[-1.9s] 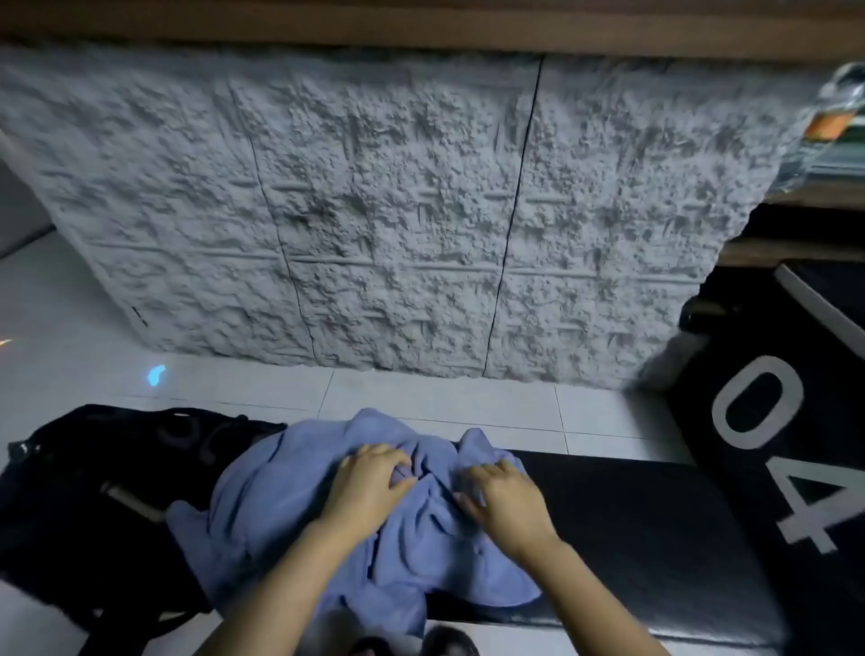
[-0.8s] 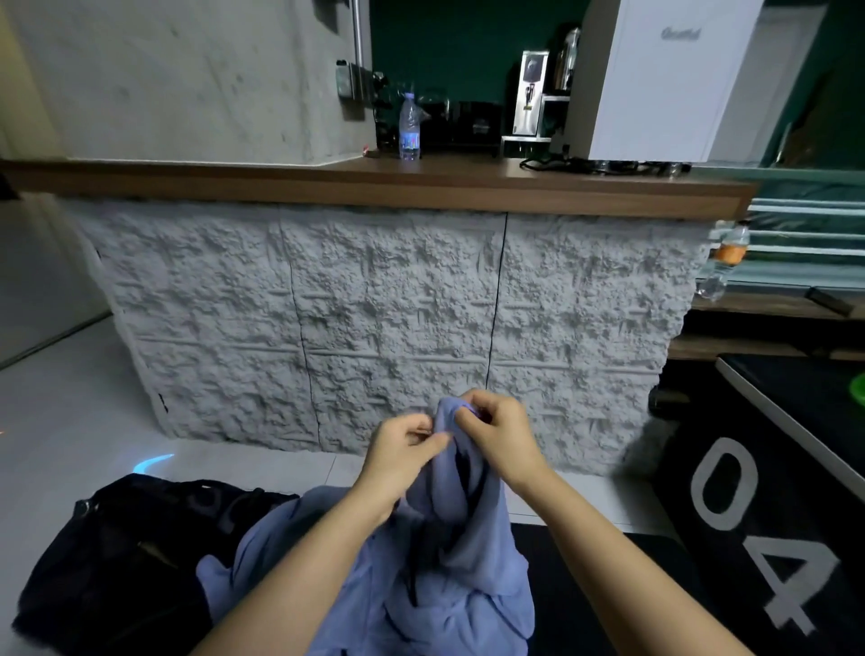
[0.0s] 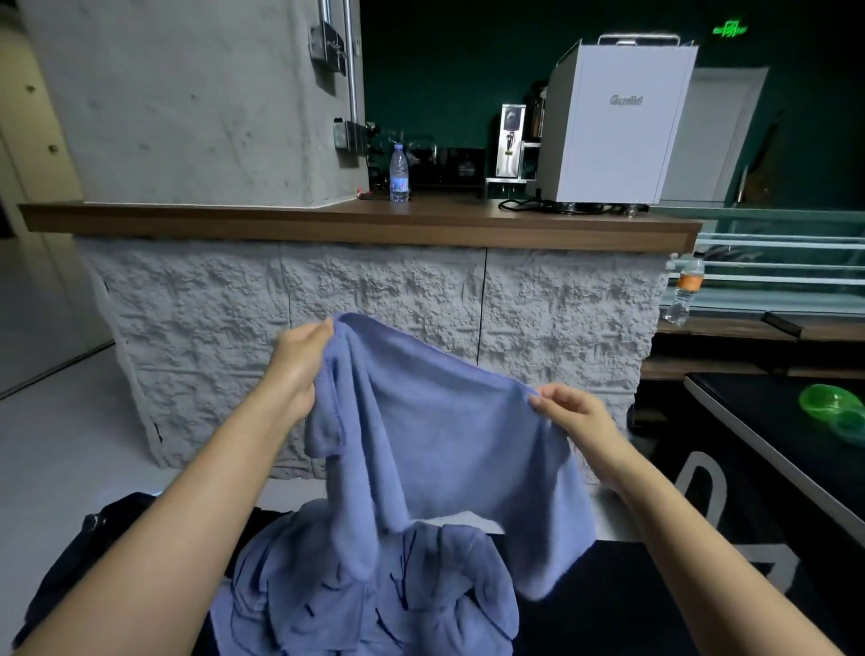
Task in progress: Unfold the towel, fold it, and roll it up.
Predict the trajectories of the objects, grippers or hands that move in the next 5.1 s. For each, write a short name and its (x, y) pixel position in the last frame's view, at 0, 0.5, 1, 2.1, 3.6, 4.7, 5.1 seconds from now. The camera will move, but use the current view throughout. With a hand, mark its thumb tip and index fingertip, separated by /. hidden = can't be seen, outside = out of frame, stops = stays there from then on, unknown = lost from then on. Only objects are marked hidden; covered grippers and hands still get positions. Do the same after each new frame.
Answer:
blue-purple towel: (446, 440) (436, 508) (436, 460) (461, 491) (438, 515) (441, 443) (437, 479)
left hand: (333, 318)/(346, 324) (442, 379)/(444, 372) (372, 360)/(370, 363) (406, 465)/(402, 399) (431, 381)/(437, 383) (313, 344)/(317, 344) (445, 357)/(447, 359)
right hand: (529, 401)/(528, 407) (444, 377)/(455, 379) (543, 402)/(543, 401) (477, 370)/(489, 387) (444, 401)/(457, 406) (563, 367)/(580, 379) (462, 364)/(471, 371)

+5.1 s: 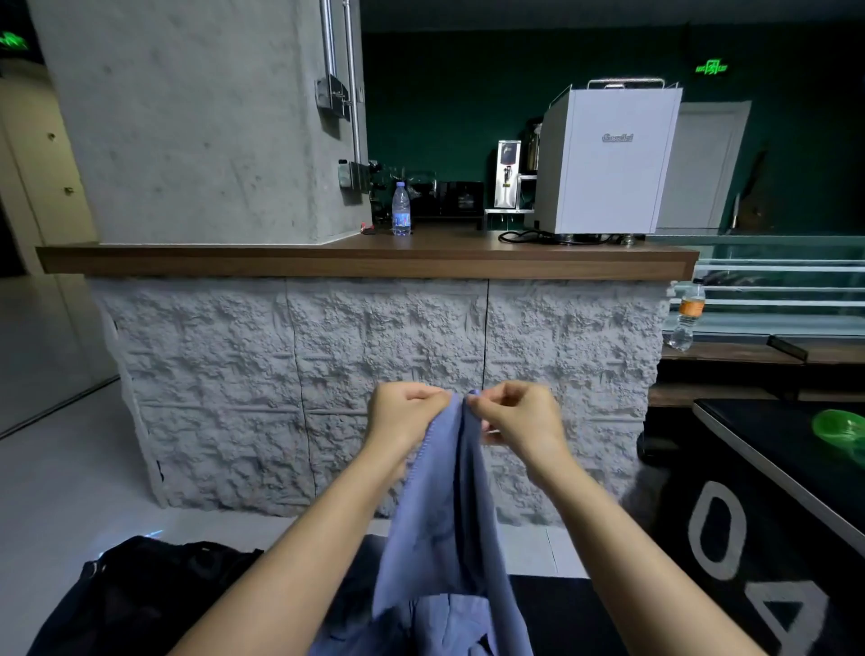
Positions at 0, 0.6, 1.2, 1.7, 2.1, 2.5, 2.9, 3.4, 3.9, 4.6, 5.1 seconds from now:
blue-purple towel: (446, 521) (460, 505) (483, 494) (529, 528) (572, 495) (575, 562) (578, 610) stops
left hand: (451, 394)/(453, 396) (461, 405)/(467, 395) (430, 409)/(435, 403) (481, 424)/(483, 424) (525, 451)/(525, 444) (534, 592)/(549, 583) (538, 652)/(538, 647) (539, 655)/(542, 644) (539, 645)/(546, 630) (540, 646)/(544, 639) (545, 640)/(548, 620)
right hand: (469, 401)/(477, 408) (482, 434)/(488, 375) (523, 425)/(536, 424) (584, 436)/(590, 435) (616, 450)/(618, 447) (624, 602)/(623, 594) outside outside outside/(614, 647) (625, 654)/(619, 651) outside/(613, 639)

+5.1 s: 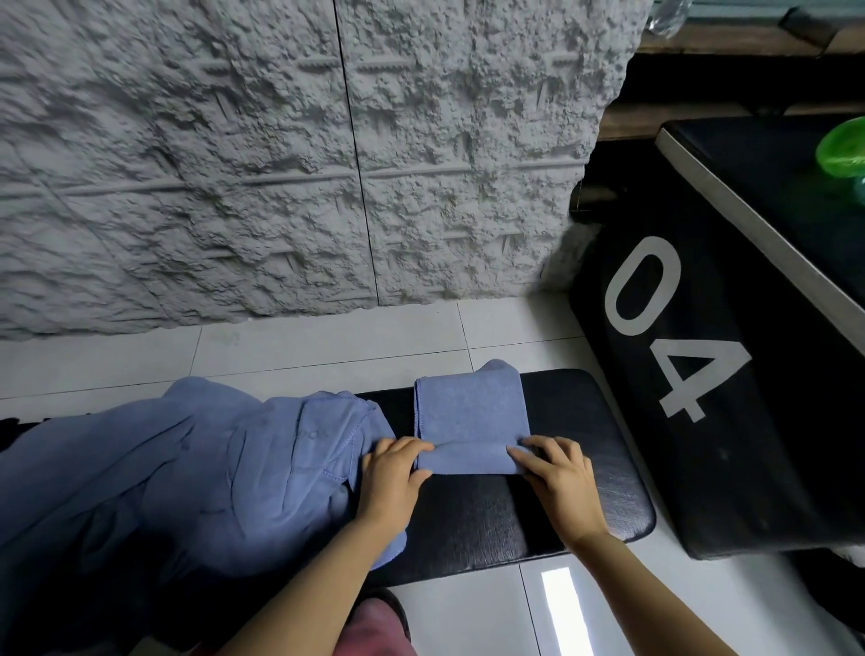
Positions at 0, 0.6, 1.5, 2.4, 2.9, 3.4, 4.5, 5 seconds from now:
blue-purple towel: (470, 423) (473, 430) (472, 426) (472, 437) (485, 460) (481, 460) (551, 403) (563, 408)
left hand: (429, 464)/(434, 440) (419, 441)/(412, 438) (424, 461)/(414, 424) (427, 468)/(436, 427) (434, 424)/(419, 432) (441, 506)/(454, 440) (417, 496)/(404, 412) (381, 500)/(377, 418)
right hand: (523, 479)/(511, 449) (523, 454)/(530, 431) (519, 463)/(532, 417) (514, 478)/(514, 437) (526, 453)/(542, 477) (500, 490)/(496, 440) (562, 444)/(555, 387) (545, 438)/(568, 391)

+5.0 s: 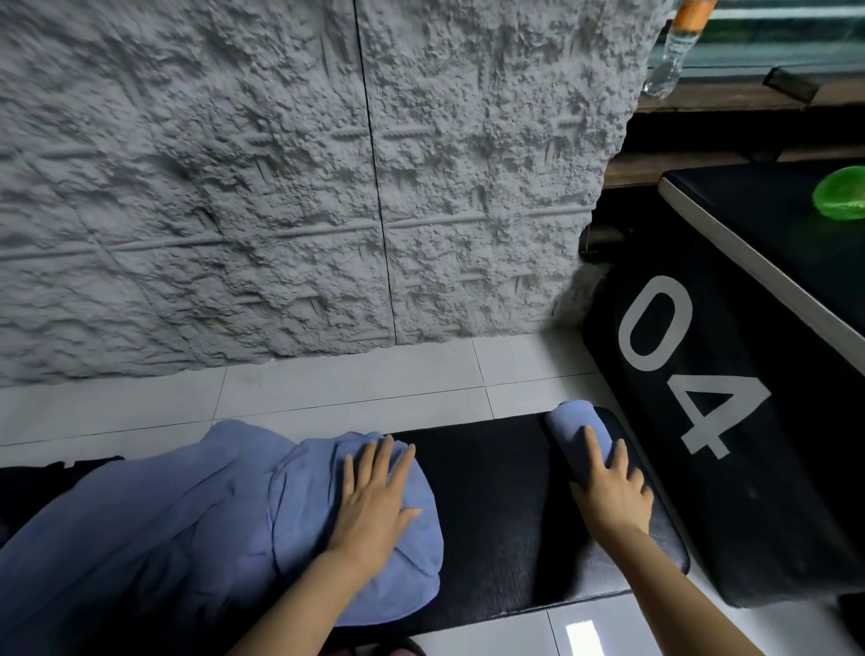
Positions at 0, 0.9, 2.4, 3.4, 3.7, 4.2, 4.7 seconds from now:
blue-purple towel: (588, 446) (593, 480) stops
blue-purple towel: hidden (342, 526) (279, 638) (226, 565) (228, 566) (227, 535) (292, 538)
left hand: (414, 542)/(407, 458) (257, 585)/(254, 544) (264, 381)/(282, 383) (136, 312)/(148, 301) (140, 350)/(134, 369) (123, 361)/(125, 362) (178, 444)/(162, 458)
right hand: (571, 477)/(592, 429) (276, 544)/(302, 503) (303, 329)/(296, 336) (122, 372)/(120, 387) (126, 333)/(107, 318) (264, 392)/(247, 376) (257, 308)/(272, 317)

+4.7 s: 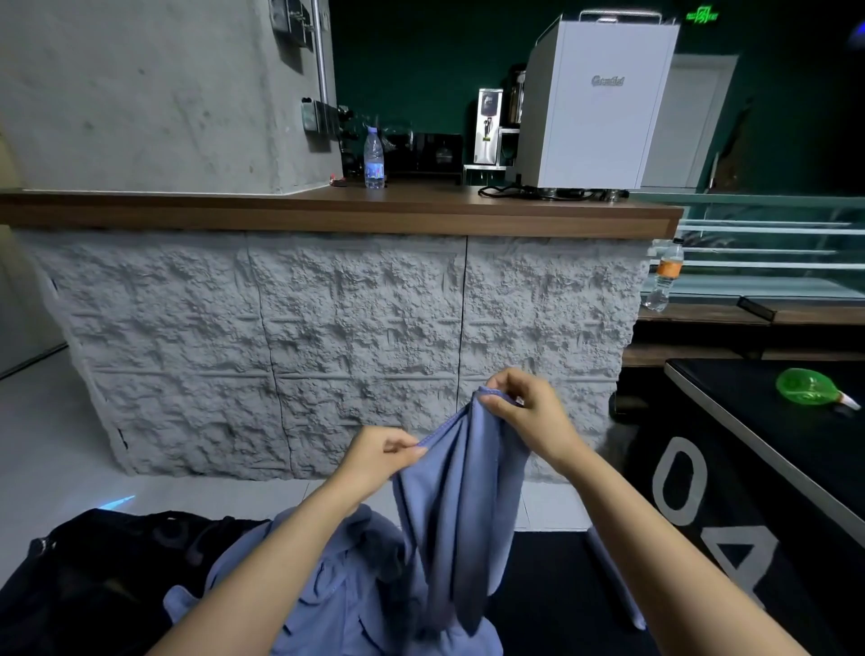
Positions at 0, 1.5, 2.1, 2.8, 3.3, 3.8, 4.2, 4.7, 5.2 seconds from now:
blue-purple towel: (459, 507) (462, 511) (439, 528) (393, 444) (422, 454) (433, 456) (441, 494) (437, 473) (425, 479)
left hand: (423, 453)/(425, 452) (434, 398)/(435, 393) (445, 406)/(445, 398) (317, 350)/(318, 344) (300, 359)/(298, 348) (377, 373)/(377, 369) (440, 377)/(442, 373) (433, 380)/(452, 371) (397, 377)/(416, 375)
right hand: (480, 397)/(489, 399) (452, 399)/(465, 380) (447, 404)/(460, 390) (508, 460)/(529, 476) (537, 387)/(543, 384) (478, 372)/(484, 377) (448, 377)/(451, 387) (453, 414)/(458, 399) (476, 457)/(498, 444)

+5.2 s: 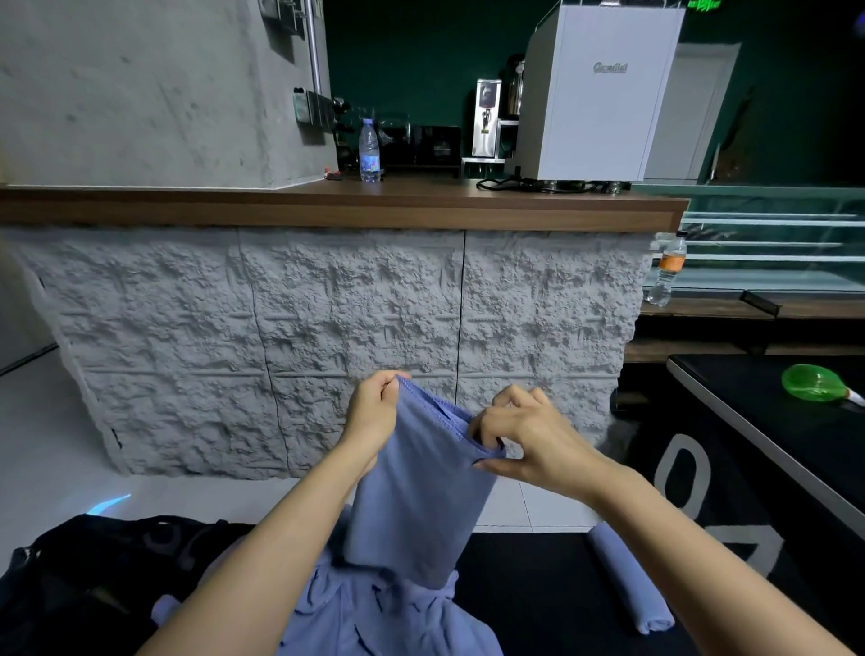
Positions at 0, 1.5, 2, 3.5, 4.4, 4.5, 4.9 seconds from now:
blue-purple towel: (422, 487) (543, 444) (533, 575) stops
left hand: (392, 380)/(412, 377) (495, 424)/(499, 417) (482, 623)/(492, 619) (490, 598)/(483, 589) (491, 598)/(485, 581) (488, 593)/(479, 583) (492, 589)/(494, 581)
right hand: (475, 466)/(498, 452) (596, 429)/(595, 421) (583, 655)/(586, 647) (580, 625)/(589, 618) (582, 616)/(585, 591) (580, 611)/(588, 595) (580, 618)/(575, 613)

